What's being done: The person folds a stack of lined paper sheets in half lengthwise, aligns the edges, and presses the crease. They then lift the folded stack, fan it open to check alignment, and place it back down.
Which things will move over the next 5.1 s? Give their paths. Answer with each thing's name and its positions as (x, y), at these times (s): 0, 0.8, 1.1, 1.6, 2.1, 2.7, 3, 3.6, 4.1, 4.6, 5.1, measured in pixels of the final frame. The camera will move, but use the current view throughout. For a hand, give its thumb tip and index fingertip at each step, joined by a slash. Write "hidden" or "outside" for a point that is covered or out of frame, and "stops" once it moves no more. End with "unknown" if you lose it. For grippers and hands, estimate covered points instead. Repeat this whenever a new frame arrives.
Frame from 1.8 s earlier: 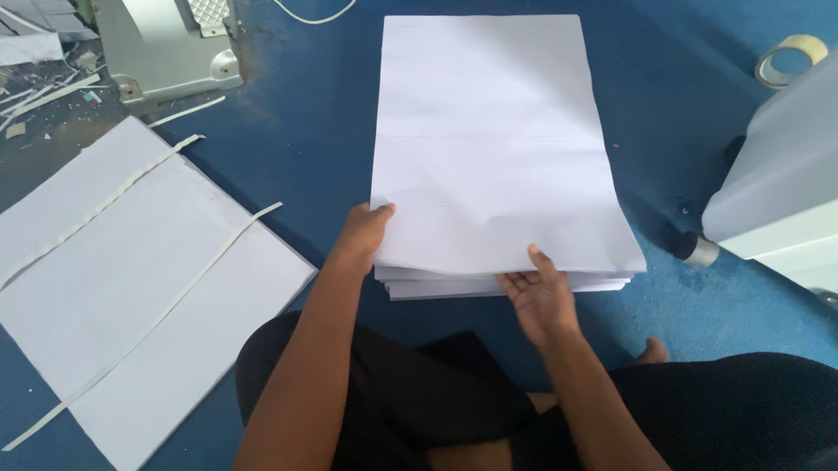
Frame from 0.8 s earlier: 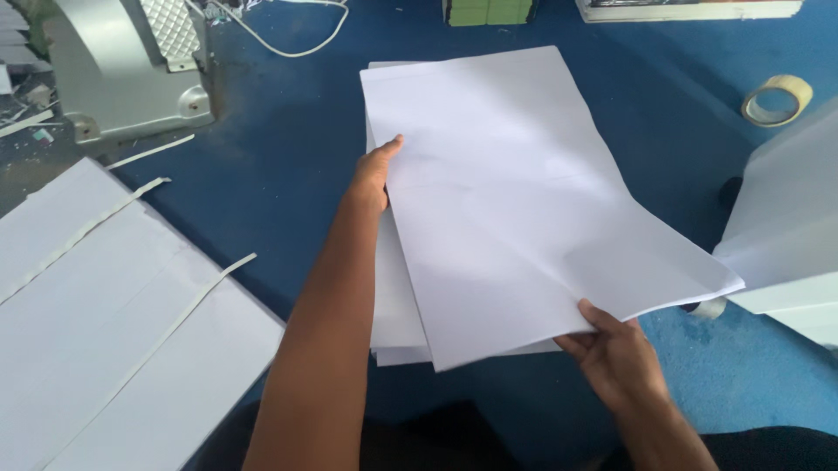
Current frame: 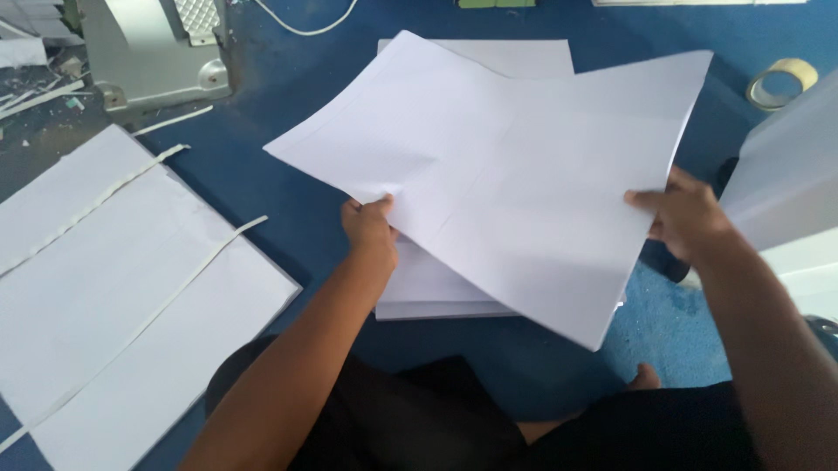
sheaf of white lined paper: (504, 183) (509, 207) (505, 202) (505, 198) (506, 201) (503, 199) (505, 196) (511, 151) (510, 30) (522, 40) (529, 40)
left hand: (391, 200)/(372, 197) (457, 306)/(461, 316) (373, 198)/(375, 204) (356, 165)/(346, 183) (367, 163)/(341, 168) (366, 147)/(335, 156) (370, 142)/(357, 147) (378, 84)/(377, 83) (379, 115)/(368, 101) (395, 147)/(363, 121) (367, 125)/(350, 111)
right hand: (629, 192)/(635, 179) (641, 181)/(650, 168) (636, 184)/(643, 175) (627, 181)/(643, 186) (620, 171)/(626, 187) (618, 149)/(628, 157) (618, 153)/(641, 148) (656, 86)/(675, 74) (654, 103)/(677, 79) (655, 137)/(676, 112) (662, 127)/(681, 115)

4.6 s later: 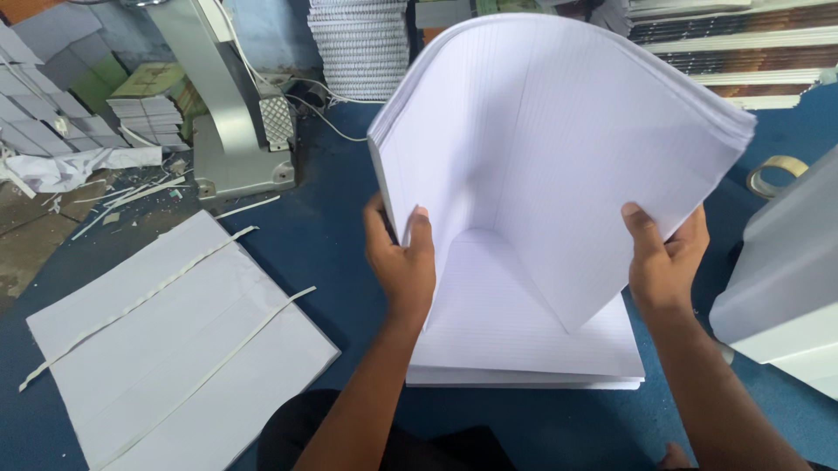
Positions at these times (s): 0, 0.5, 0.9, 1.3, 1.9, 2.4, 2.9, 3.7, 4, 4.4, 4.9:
sheaf of white lined paper: (517, 137) (524, 137) (523, 120) (523, 133) (523, 133) (526, 113) (527, 133) (517, 126) (522, 117) (523, 132) (528, 131)
left hand: (423, 214)/(399, 195) (402, 197)/(390, 188) (414, 181)/(406, 176) (413, 202)/(379, 187) (407, 189)/(399, 188) (410, 176)/(404, 176) (404, 194)/(382, 184) (409, 181)/(396, 174) (407, 177)/(396, 170) (411, 191)/(394, 181) (412, 215)/(395, 205)
right hand: (632, 205)/(648, 186) (641, 198)/(658, 190) (638, 190)/(647, 184) (632, 200)/(649, 192) (639, 193)/(650, 185) (639, 185)/(648, 180) (634, 200)/(657, 186) (634, 184)/(635, 188) (643, 184)/(647, 186) (621, 198)/(632, 189) (612, 214)/(636, 202)

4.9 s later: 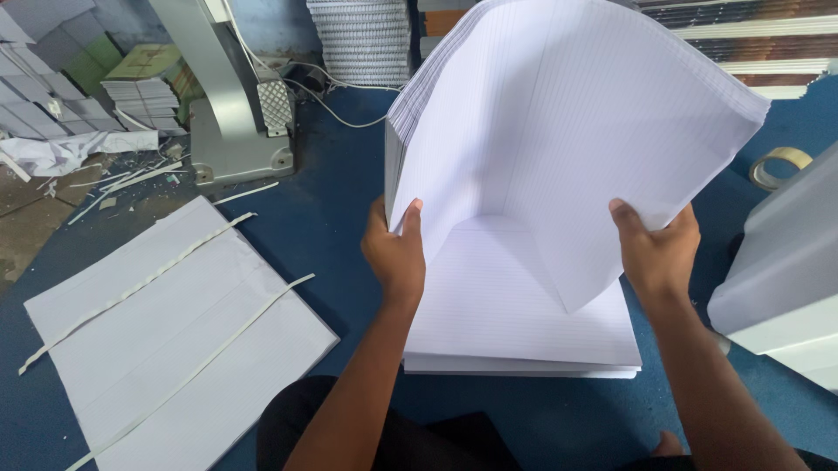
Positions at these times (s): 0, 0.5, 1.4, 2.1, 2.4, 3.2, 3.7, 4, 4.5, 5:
sheaf of white lined paper: (534, 120) (527, 115) (513, 244) (512, 243) (512, 240) (532, 254) stops
left hand: (416, 204)/(398, 194) (402, 179)/(388, 175) (454, 126)/(456, 122) (450, 153)/(450, 152) (434, 163)/(437, 157) (497, 266)/(492, 252) (503, 371)/(484, 375) (512, 375)/(508, 378) (474, 310)/(466, 311) (477, 314)/(461, 310)
right hand: (618, 206)/(642, 195) (636, 186)/(646, 169) (623, 293)/(629, 299) (613, 305)/(626, 324) (616, 305)/(627, 322) (619, 306)/(628, 305) (619, 313)/(626, 307) (619, 311)/(631, 311) (622, 309)/(631, 309) (704, 259)/(690, 272)

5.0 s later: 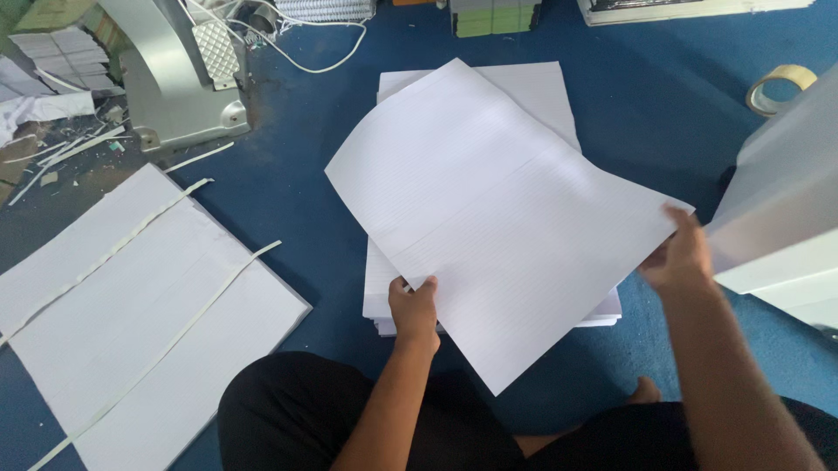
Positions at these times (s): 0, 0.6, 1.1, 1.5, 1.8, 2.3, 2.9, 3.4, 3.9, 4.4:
left hand: (433, 277)/(420, 272) (435, 276)/(422, 273) (436, 274)/(418, 273) (435, 270)/(423, 270) (429, 258)/(417, 263) (385, 197)/(377, 211) (394, 200)/(360, 219) (388, 200)/(371, 215) (391, 193)/(366, 205) (395, 199)/(368, 213)
right hand: (668, 205)/(655, 218) (647, 130)/(656, 177) (588, 174)/(612, 173) (555, 151)/(589, 143) (552, 159)/(573, 143) (552, 159)/(568, 141) (526, 141)/(556, 128) (523, 139)/(534, 107) (504, 129)/(539, 107) (507, 123)/(527, 114)

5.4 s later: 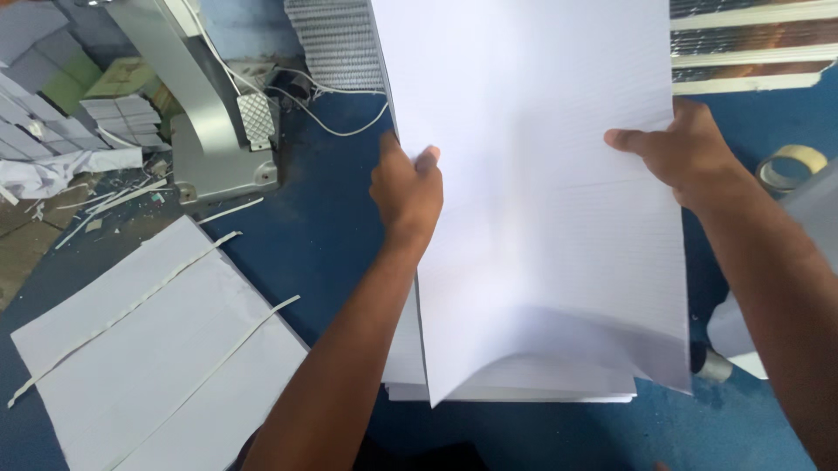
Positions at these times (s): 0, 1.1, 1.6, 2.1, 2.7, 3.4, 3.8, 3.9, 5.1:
sheaf of white lined paper: (534, 164) (504, 133) (504, 132) (506, 128) (504, 148) (516, 175) (510, 237) (508, 243) (504, 253)
left hand: (431, 151)/(403, 142) (399, 174)/(365, 158) (393, 168)/(379, 157) (400, 176)/(381, 168) (405, 198)/(388, 194) (405, 177)/(388, 172) (421, 223)/(403, 223) (420, 230)/(406, 231) (415, 245)/(395, 242)
right hand: (612, 138)/(633, 117) (587, 177)/(622, 149) (593, 174)/(611, 162) (592, 180)/(622, 162) (580, 203)/(614, 186) (602, 166)/(616, 149) (575, 219)/(589, 211) (572, 228)/(591, 224) (577, 243)/(600, 246)

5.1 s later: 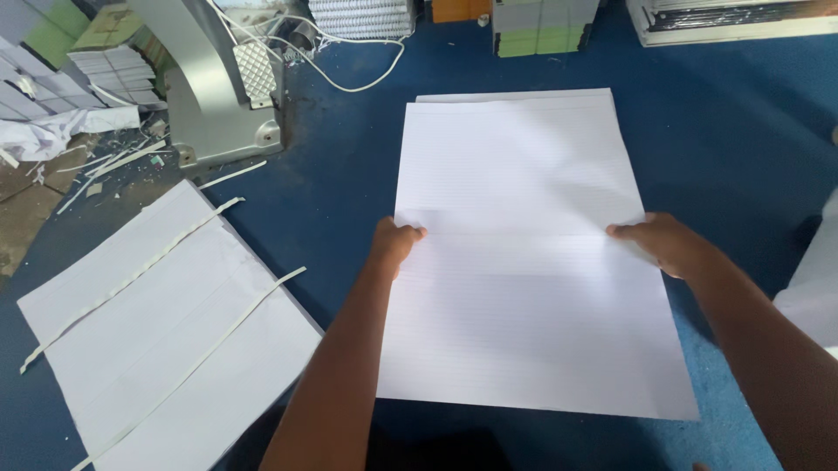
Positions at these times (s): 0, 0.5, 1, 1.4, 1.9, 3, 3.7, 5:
sheaf of white lined paper: (521, 239) (518, 241) (523, 245) (521, 249) (531, 249) (455, 244) (192, 286) (164, 316)
left hand: (423, 229)/(401, 224) (419, 230)/(404, 222) (418, 233)/(391, 222) (415, 235)/(387, 226) (422, 238)/(397, 229) (334, 242)/(323, 235) (59, 339)/(48, 337) (58, 371)/(50, 371)
right hand: (605, 230)/(630, 231) (602, 234)/(633, 232) (603, 239)/(629, 238) (602, 237)/(616, 240) (613, 241)/(631, 247) (541, 199)/(552, 185) (249, 214)/(256, 195) (211, 251)/(223, 229)

